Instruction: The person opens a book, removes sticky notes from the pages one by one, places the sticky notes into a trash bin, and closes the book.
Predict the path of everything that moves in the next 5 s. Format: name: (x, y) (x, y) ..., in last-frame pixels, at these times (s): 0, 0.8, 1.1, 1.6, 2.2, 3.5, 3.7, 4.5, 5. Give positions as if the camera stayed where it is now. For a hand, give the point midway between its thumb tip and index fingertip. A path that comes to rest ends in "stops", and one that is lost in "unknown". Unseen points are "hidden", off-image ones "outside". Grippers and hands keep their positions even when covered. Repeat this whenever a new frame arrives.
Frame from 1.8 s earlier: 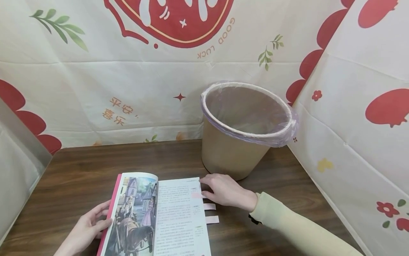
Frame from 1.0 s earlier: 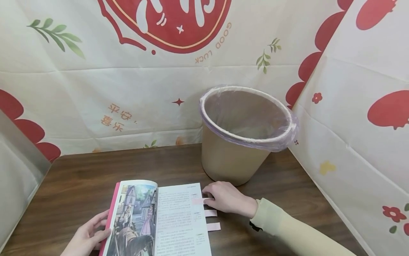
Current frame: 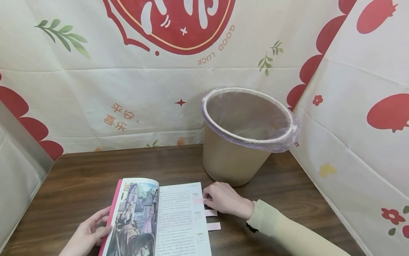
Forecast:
pink sticky tab: (199, 201) (200, 201) (200, 201) (200, 201) (200, 201) (202, 198) (201, 195) (205, 168) (213, 151)
right hand: (213, 202) (212, 203) (212, 203) (212, 203) (212, 203) (215, 200) (215, 197) (223, 170) (231, 154)

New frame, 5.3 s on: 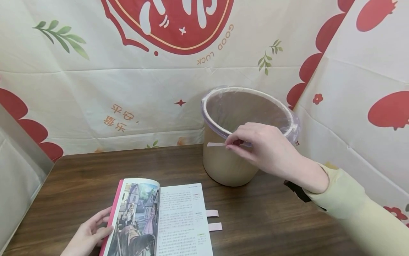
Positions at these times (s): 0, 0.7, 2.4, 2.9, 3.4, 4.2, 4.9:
pink sticky tab: (217, 144) (228, 124) (236, 97) (233, 102) (231, 109) (233, 118) hidden
right hand: (234, 148) (244, 129) (253, 98) (249, 101) (246, 108) (249, 114) (253, 111)

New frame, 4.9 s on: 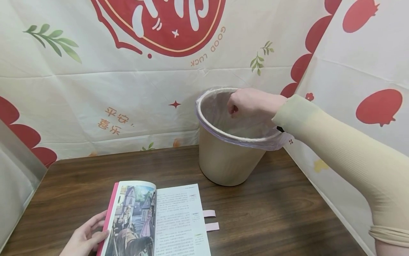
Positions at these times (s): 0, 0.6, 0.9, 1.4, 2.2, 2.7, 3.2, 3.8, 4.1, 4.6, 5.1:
right hand: (246, 111) (241, 113) (239, 112) (235, 113) (224, 141) (220, 161) (215, 175) (210, 192) (209, 199) (209, 206) (209, 210)

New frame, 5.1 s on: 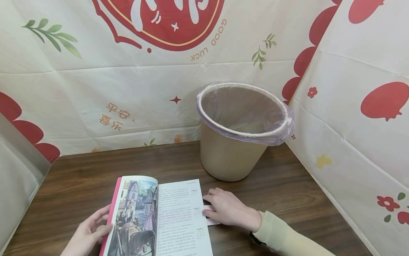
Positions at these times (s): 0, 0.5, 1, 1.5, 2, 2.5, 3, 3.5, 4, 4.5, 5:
book with pink cover: (157, 217) (156, 218) (156, 217) (156, 217) (157, 217) (157, 217) (158, 217) (160, 217) (161, 217) (164, 216) (168, 216)
left hand: (120, 215) (120, 215) (120, 215) (120, 215) (120, 215) (121, 214) (123, 213) (129, 211) (134, 208) (143, 203) (156, 200)
right hand: (210, 205) (210, 208) (212, 208) (212, 208) (209, 207) (208, 207) (207, 206) (206, 204) (202, 202) (196, 200) (190, 199)

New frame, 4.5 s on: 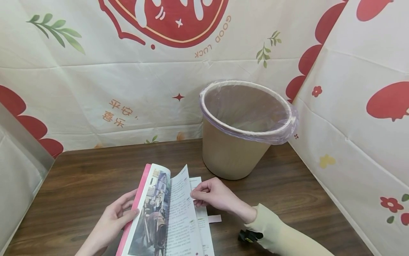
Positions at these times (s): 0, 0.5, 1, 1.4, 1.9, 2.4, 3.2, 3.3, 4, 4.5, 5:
book with pink cover: (166, 213) (171, 213) (176, 213) (178, 213) (179, 213) (180, 214) (179, 213) (179, 213) (175, 213) (169, 214) (164, 215)
left hand: (146, 200) (158, 197) (166, 199) (171, 200) (175, 200) (176, 201) (174, 200) (174, 200) (165, 200) (149, 204) (137, 209)
right hand: (198, 198) (192, 197) (186, 196) (182, 195) (179, 196) (177, 197) (178, 197) (178, 197) (186, 197) (200, 199) (207, 202)

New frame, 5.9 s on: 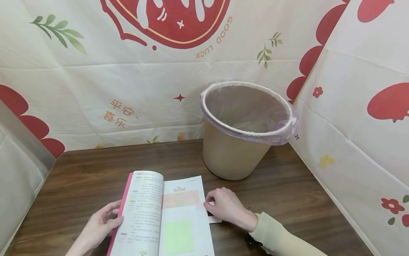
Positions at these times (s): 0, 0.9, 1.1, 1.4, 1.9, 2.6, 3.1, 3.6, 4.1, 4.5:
right hand: (214, 204) (213, 204) (213, 202) (211, 201) (197, 219) (186, 242) (186, 246) (188, 246) (184, 239) (182, 232)

